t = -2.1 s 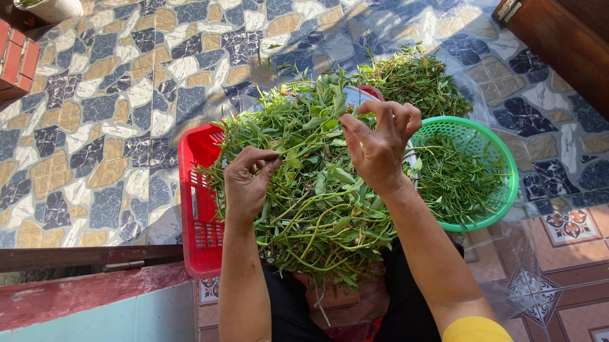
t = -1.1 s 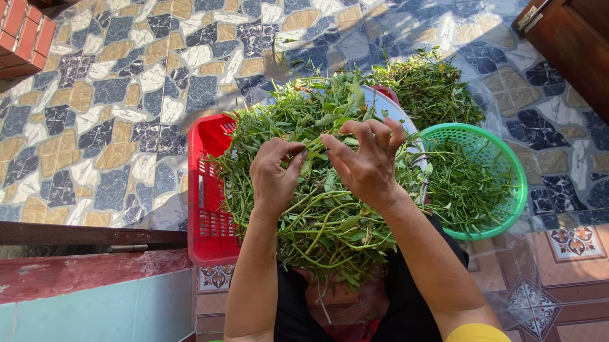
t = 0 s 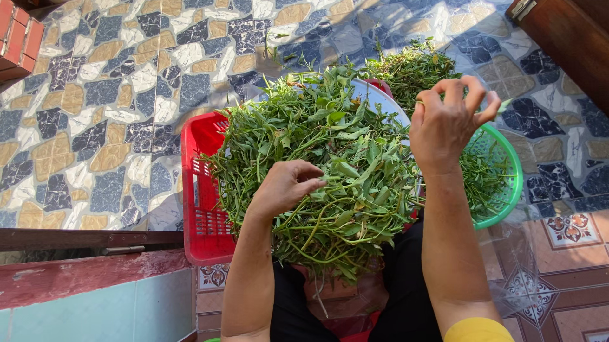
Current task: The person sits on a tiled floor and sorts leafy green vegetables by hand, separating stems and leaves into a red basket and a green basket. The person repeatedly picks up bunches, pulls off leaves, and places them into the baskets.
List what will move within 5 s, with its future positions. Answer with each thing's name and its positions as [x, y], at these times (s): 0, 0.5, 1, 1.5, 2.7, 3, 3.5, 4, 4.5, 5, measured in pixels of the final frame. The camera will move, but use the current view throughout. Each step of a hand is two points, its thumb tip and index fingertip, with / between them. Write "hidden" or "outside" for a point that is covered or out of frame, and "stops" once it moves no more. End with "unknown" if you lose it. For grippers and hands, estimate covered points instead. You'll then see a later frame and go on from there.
green stem with broad leaves: hidden [310, 141] [311, 112] [318, 139] [316, 118] [322, 140] [323, 139] [311, 123] [325, 128] [320, 115]
left hand: [324, 182]/[321, 172] [300, 155]/[295, 151] [271, 145]/[268, 139] [294, 164]/[286, 149] [292, 152]/[290, 149] [304, 161]/[304, 157] [300, 156]/[299, 154] [275, 153]/[275, 149] [307, 159]/[306, 155] [300, 155]/[302, 146]
right hand: [424, 102]/[421, 102] [333, 164]/[322, 151] [352, 133]/[355, 130] [347, 133]/[340, 127] [351, 130]/[352, 128] [340, 136]/[332, 129] [341, 134]/[339, 131] [349, 130]/[348, 127] [330, 145]/[329, 139] [346, 131]/[346, 130]

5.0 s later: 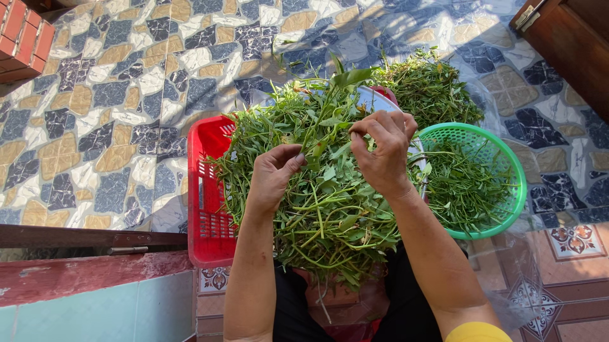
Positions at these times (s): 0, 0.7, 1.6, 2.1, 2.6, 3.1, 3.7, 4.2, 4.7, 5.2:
green stem with broad leaves: [324, 119] [327, 144] hidden hidden hidden hidden hidden hidden hidden hidden
long leafy green stem: hidden hidden [337, 130] [347, 114] [354, 127] [345, 133] [328, 124] [340, 138] [338, 147] [339, 152]
left hand: [303, 157]/[305, 149] [307, 162]/[308, 156] [317, 152]/[314, 148] [307, 154]/[305, 146] [320, 170]/[304, 141] [320, 165]/[321, 162] [310, 163]/[316, 156] [319, 170]/[324, 166] [321, 168]/[324, 166] [329, 174]/[330, 173]
right hand: [349, 135]/[349, 134] [346, 143]/[342, 140] [360, 163]/[360, 157] [363, 141]/[366, 132] [340, 147]/[334, 144] [377, 128]/[360, 119] [384, 123]/[389, 119] [367, 137]/[364, 129] [349, 157]/[350, 153] [348, 165]/[349, 147]

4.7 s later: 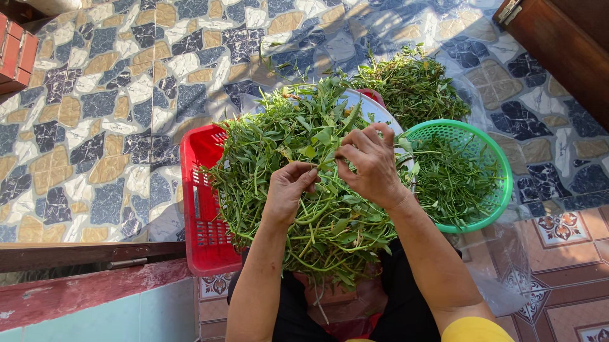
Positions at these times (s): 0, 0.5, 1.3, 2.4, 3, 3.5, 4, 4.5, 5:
thin green sprig: hidden hidden hidden [318, 151] [329, 140] [309, 152] [481, 111] hidden hidden
left hand: [314, 171]/[316, 169] [321, 177]/[322, 175] [311, 166]/[311, 162] [292, 161]/[292, 152] [298, 165]/[296, 156] [297, 163]/[298, 153] [319, 185]/[313, 173] [296, 165]/[291, 162] [295, 167]/[288, 163]
right hand: [340, 160]/[340, 157] [339, 168]/[339, 150] [390, 133]/[398, 121] [368, 143]/[370, 126] [365, 113]/[365, 104] [314, 155]/[311, 149] [416, 127]/[416, 119] [341, 178]/[338, 169] [352, 130]/[350, 118]

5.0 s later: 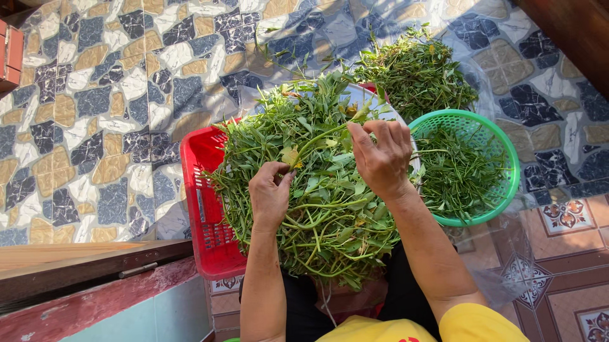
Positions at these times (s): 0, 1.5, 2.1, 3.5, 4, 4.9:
green sprig with a yellow leaf: [319, 140] [304, 136] [322, 165] hidden hidden hidden
left hand: [294, 173]/[287, 168] [282, 165]/[281, 164] [307, 176]/[306, 170] [304, 170]/[294, 155] [315, 158]/[300, 129] [283, 171]/[300, 127]
right hand: [355, 136]/[353, 124] [354, 135]/[352, 130] [339, 160]/[335, 156] [341, 203]/[344, 197] [340, 197]/[342, 190] [362, 159]/[362, 149]

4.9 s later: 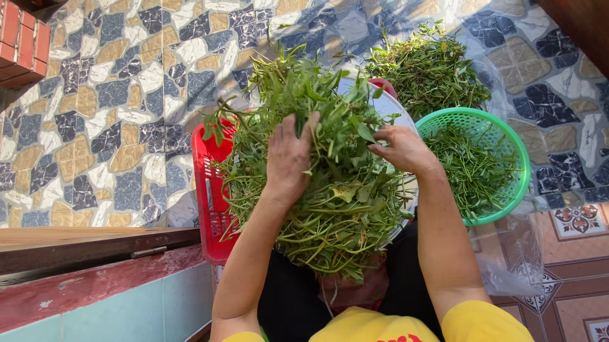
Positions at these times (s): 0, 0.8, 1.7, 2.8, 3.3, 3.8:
large heap of leafy green vines: [316, 163] [318, 179] [313, 176] stops
left hand: [292, 158]/[310, 115] [305, 152]/[290, 131] [289, 151]/[284, 140] [309, 170]/[313, 161] [319, 175]/[323, 167] [309, 164]/[315, 155]
right hand: [370, 149]/[371, 140] [344, 158]/[348, 149] [348, 140]/[350, 133] [335, 135]/[331, 132] [340, 137]/[335, 133] [334, 149]/[330, 139]

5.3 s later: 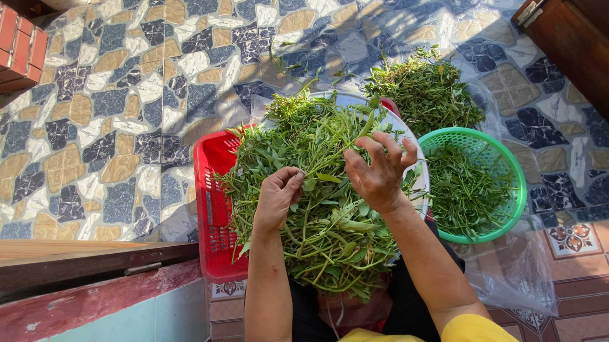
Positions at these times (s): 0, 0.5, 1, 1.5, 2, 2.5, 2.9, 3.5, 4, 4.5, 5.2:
green sprig with narrow leaves: [333, 157] [330, 146] [318, 154] [320, 156] [327, 156] [327, 158] [350, 166] [323, 150] [314, 150] [319, 153] [328, 155]
left hand: [302, 176]/[306, 177] [301, 172]/[298, 167] [299, 169]/[298, 169] [309, 172]/[307, 172] [317, 175]/[315, 172] [315, 172]/[314, 169] [338, 184]/[334, 178] [302, 170]/[300, 166] [296, 169]/[292, 164] [296, 180]/[291, 172] [310, 178]/[311, 175]
right hand: [348, 154]/[346, 154] [370, 144]/[371, 139] [360, 147]/[361, 148] [337, 166]/[331, 162] [344, 163]/[345, 162] [343, 163]/[338, 158] [383, 140]/[384, 141] [352, 161]/[351, 143] [352, 159]/[348, 154] [362, 147]/[364, 134] [348, 154]/[350, 151]

